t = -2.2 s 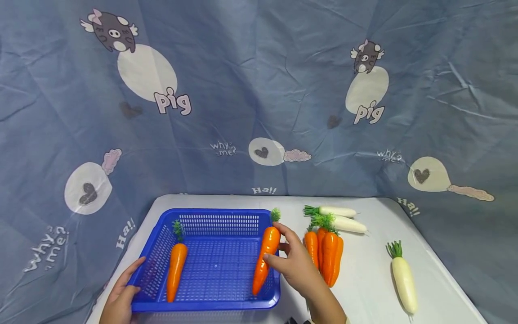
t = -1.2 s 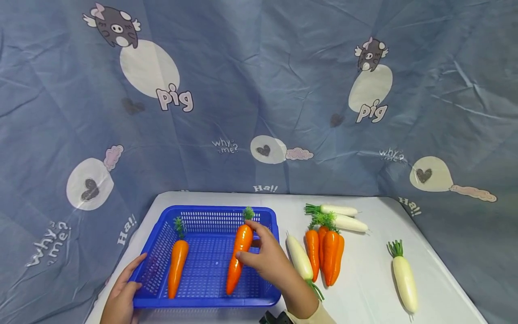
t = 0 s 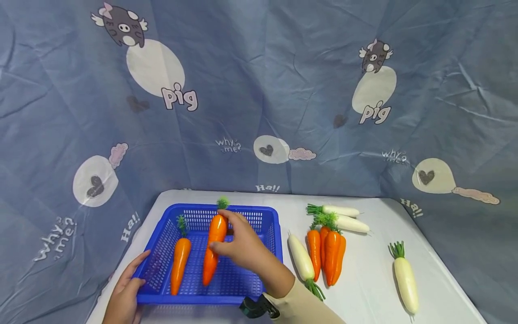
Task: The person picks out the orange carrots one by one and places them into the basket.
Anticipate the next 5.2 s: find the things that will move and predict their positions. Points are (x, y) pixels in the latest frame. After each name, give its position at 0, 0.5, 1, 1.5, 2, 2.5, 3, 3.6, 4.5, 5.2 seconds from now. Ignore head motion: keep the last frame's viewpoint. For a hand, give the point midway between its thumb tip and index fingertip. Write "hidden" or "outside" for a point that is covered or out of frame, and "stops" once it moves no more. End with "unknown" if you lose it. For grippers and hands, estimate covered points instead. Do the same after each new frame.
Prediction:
orange toy carrot: (215, 247) (207, 247) (204, 246) (203, 250) (201, 255) (201, 258) (193, 265) stops
right hand: (209, 227) (201, 229) (198, 228) (197, 231) (196, 238) (196, 239) (197, 239) (198, 238) (208, 233) (241, 225)

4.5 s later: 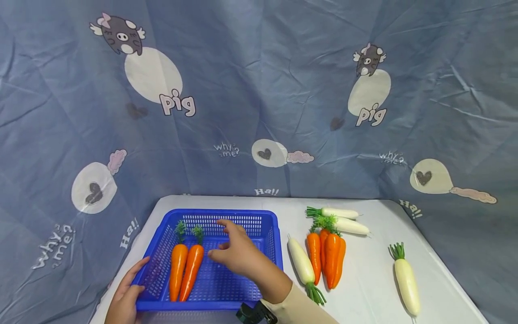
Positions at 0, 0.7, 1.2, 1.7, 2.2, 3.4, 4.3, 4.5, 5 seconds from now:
right hand: (207, 237) (240, 228) (253, 235) (271, 238) (287, 242) (322, 242) (334, 251) (334, 253) (330, 254)

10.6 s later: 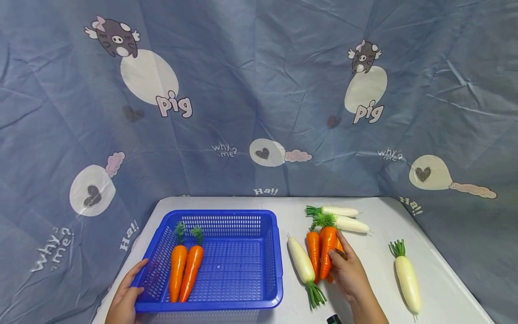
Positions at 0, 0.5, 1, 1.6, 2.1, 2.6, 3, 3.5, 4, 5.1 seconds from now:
orange toy carrot: (327, 250) (323, 248) (316, 247) (305, 246) (300, 246) (291, 248) (279, 249) (267, 247) (259, 244) (233, 246)
right hand: (328, 239) (322, 236) (315, 235) (305, 235) (299, 234) (289, 235) (277, 235) (264, 233) (254, 229) (229, 231)

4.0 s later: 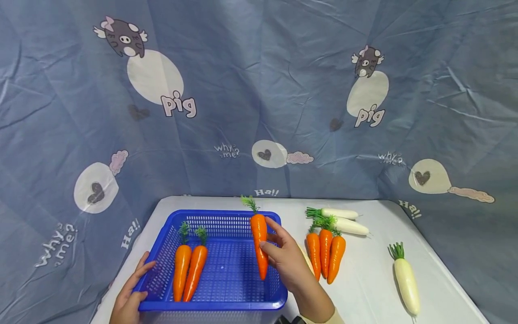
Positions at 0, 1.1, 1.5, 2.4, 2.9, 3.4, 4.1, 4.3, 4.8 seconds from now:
orange toy carrot: (261, 244) (235, 246) (232, 242) (227, 251) (221, 253) (218, 253) (209, 270) stops
right hand: (257, 229) (232, 231) (228, 228) (223, 239) (218, 240) (216, 243) (213, 249) (213, 250) (220, 250)

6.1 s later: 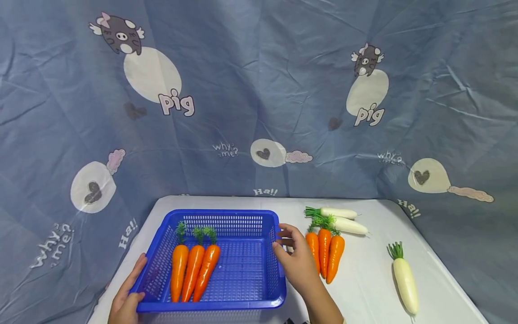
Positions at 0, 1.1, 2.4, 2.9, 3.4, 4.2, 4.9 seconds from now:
orange toy carrot: (335, 257) (335, 257) (334, 257) (334, 258) (338, 255) (336, 253) (327, 250)
right hand: (270, 234) (311, 240) (330, 247) (331, 247) (336, 247) (335, 246) (327, 240)

